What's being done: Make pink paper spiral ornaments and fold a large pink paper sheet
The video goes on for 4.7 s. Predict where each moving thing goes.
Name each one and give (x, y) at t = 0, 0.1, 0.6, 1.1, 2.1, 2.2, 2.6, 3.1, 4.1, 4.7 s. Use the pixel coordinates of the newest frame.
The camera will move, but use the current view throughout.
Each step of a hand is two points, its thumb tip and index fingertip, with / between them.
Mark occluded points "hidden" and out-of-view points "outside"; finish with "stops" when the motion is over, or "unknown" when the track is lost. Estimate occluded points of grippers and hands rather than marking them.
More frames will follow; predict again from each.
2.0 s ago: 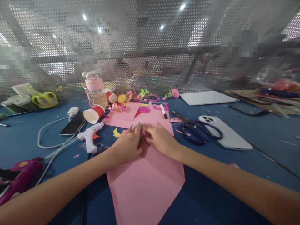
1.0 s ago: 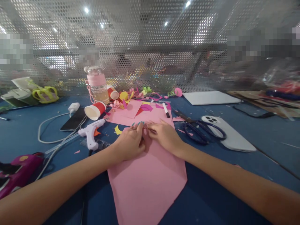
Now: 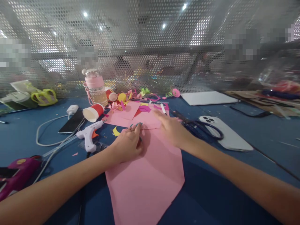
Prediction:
left hand: (139, 142)/(142, 125) (139, 143)/(142, 125) (139, 143)/(142, 126) (139, 142)/(142, 126) (139, 142)/(140, 124) (140, 142)/(141, 125) (140, 142)/(142, 127) (137, 143)/(146, 132) (140, 146)/(142, 125) (142, 141)/(142, 121)
right hand: (160, 122)/(150, 111) (155, 133)/(144, 117) (146, 142)/(141, 123) (146, 144)/(142, 125) (146, 143)/(143, 124) (147, 144)/(143, 125) (147, 144)/(143, 128) (149, 147)/(144, 124) (148, 143)/(144, 125) (147, 137)/(144, 121)

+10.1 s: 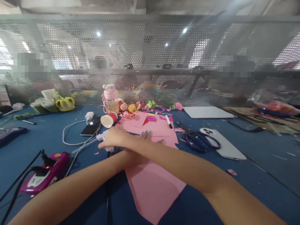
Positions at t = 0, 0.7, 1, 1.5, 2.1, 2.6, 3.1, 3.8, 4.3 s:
white hot glue gun: (104, 136) (161, 85) (180, 123) (174, 141) stops
left hand: (157, 157)/(162, 144) (156, 150)/(163, 143) (154, 150)/(163, 142) (157, 150)/(163, 143) stops
right hand: (100, 148)/(110, 133) (152, 88)/(147, 92) (180, 119)/(178, 117) (169, 140)/(167, 141) (169, 139)/(166, 143) (169, 140)/(167, 143) (173, 140)/(171, 143) (173, 140)/(170, 144) (171, 140)/(167, 143)

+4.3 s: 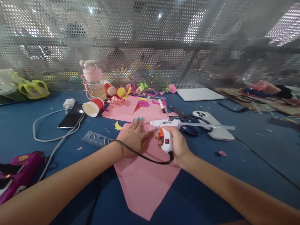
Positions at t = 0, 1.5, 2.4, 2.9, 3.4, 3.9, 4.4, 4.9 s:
white hot glue gun: (166, 129) (163, 129) (158, 118) (121, 119) (92, 120) stops
large pink paper sheet: (146, 163) (145, 164) (144, 164) (151, 151) (149, 156) (146, 161) stops
right hand: (164, 128)/(160, 132) (162, 127)/(159, 131) (150, 124)/(148, 125) unknown

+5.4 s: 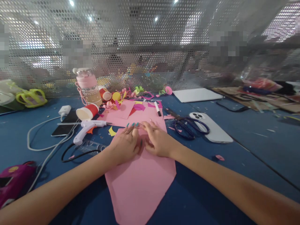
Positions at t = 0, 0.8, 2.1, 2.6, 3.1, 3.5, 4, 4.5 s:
right hand: (146, 141)/(140, 123) (146, 142)/(138, 125) (147, 142)/(140, 126) (145, 140)/(140, 123) (146, 142)/(139, 125) (146, 142)/(139, 125) (148, 137)/(144, 118) (150, 133)/(148, 117)

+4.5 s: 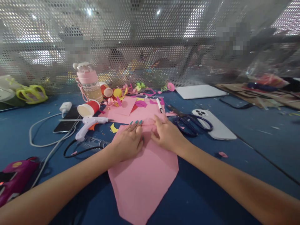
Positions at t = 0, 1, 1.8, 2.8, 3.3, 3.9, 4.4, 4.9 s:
white hot glue gun: (89, 124) (89, 124) (89, 124) (89, 124) (89, 124) (89, 124) (94, 124) (89, 113)
large pink paper sheet: (142, 166) (143, 167) (143, 168) (143, 168) (142, 168) (145, 167) (142, 173) (142, 173)
left hand: (141, 139)/(142, 129) (140, 140)/(141, 131) (140, 140)/(141, 127) (140, 140)/(141, 126) (141, 137)/(137, 124) (146, 140)/(138, 125) (96, 131)/(92, 129) (95, 121)/(95, 120)
right hand: (152, 130)/(150, 114) (146, 139)/(141, 121) (146, 139)/(141, 119) (146, 139)/(141, 121) (145, 138)/(143, 117) (151, 135)/(147, 112) (157, 124)/(157, 105) (158, 126)/(154, 110)

